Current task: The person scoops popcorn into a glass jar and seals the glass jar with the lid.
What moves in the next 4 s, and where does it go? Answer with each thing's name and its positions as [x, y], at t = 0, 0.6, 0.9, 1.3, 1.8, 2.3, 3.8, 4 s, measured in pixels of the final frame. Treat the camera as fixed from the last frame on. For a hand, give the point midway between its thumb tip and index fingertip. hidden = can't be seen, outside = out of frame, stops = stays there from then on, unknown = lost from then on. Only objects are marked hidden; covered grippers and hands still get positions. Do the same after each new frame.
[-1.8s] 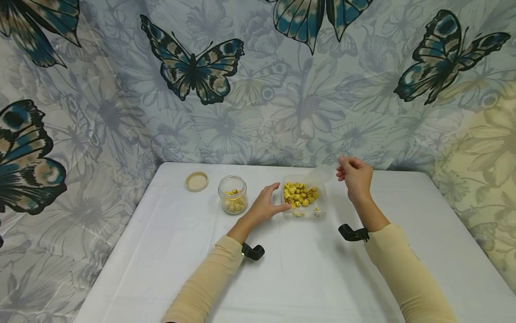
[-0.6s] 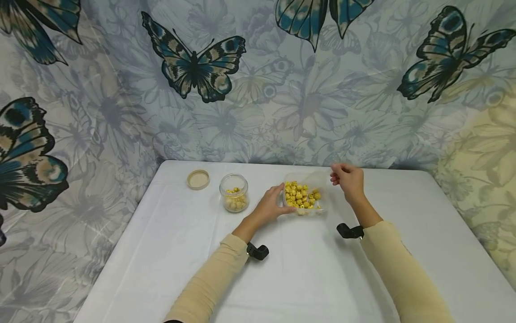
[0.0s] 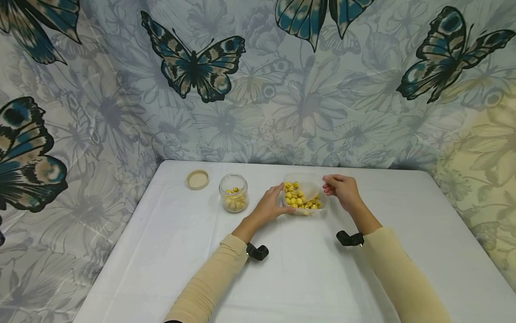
right hand: [332, 177] [332, 181] [335, 180] [337, 179] [340, 179] [341, 178] [342, 175] [342, 173]

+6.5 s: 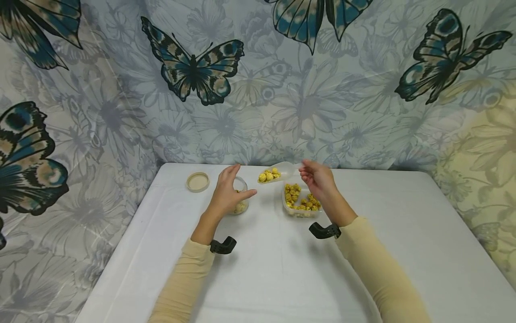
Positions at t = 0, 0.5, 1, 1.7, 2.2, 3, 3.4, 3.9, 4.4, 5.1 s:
translucent plastic scoop: [282, 171] [272, 172] [267, 175] [264, 176] [260, 174] [256, 170] [257, 170] [258, 171] [259, 170] [262, 169]
left hand: [254, 177] [246, 181] [239, 186] [238, 190] stops
right hand: [310, 161] [301, 163] [296, 166] [293, 166] [287, 161] [277, 154] [279, 153] [282, 153] [284, 153] [288, 152]

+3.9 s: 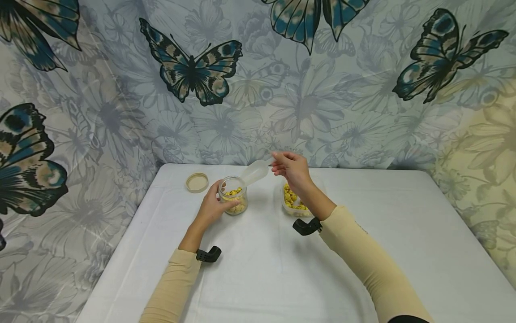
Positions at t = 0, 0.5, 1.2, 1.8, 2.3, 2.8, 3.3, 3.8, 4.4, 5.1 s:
translucent plastic scoop: [256, 170] [258, 170] [261, 169] [267, 166] [276, 165] [285, 165] [294, 165] [301, 165] [309, 170] [321, 176]
left hand: [238, 190] [238, 190] [237, 190] [235, 188] [238, 181] [244, 178] unknown
right hand: [280, 153] [282, 153] [286, 152] [296, 150] [306, 148] [315, 148] [323, 150] [330, 150] [338, 155] [346, 159]

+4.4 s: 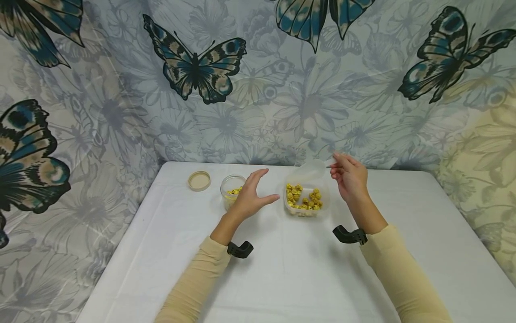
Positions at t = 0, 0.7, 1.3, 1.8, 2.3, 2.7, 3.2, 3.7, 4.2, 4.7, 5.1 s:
translucent plastic scoop: [313, 170] [324, 176] [327, 179] [322, 177] [322, 182] [321, 189] [316, 192] stops
left hand: [280, 182] [289, 189] [294, 194] [297, 196] stops
right hand: [342, 154] [350, 159] [347, 161] [335, 164] [334, 165] [340, 171] [334, 182] [333, 182] [332, 183] [338, 187] [336, 186]

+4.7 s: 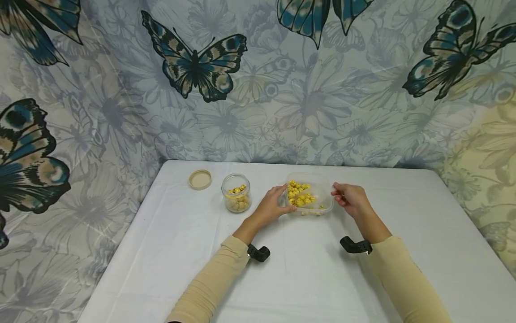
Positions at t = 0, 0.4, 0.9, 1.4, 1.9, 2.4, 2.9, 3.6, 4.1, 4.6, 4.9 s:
right hand: [341, 186] [338, 185] [340, 186] [343, 186] [348, 185] [349, 184] [350, 182] [349, 180] [348, 179] [346, 176] [344, 174]

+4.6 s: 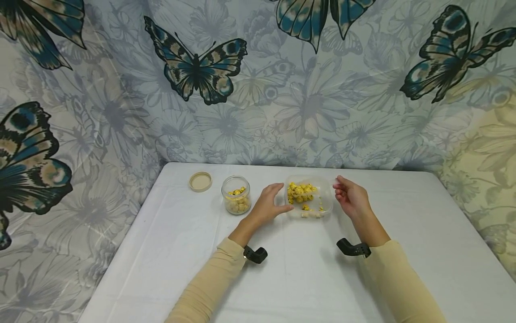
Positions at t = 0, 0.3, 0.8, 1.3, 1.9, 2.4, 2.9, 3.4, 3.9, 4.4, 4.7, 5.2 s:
translucent plastic scoop: [316, 187] [314, 186] [310, 183] [304, 179] [295, 177] [286, 176] [274, 176] [267, 178] [265, 178] [259, 172] stops
left hand: [296, 195] [294, 193] [289, 187] [283, 184] [272, 183] [261, 183] [248, 183] [239, 185] [241, 190] stops
right hand: [345, 178] [343, 175] [340, 173] [335, 169] [326, 166] [318, 163] [305, 166] [297, 170] [295, 166] [283, 159] [283, 158] [279, 156]

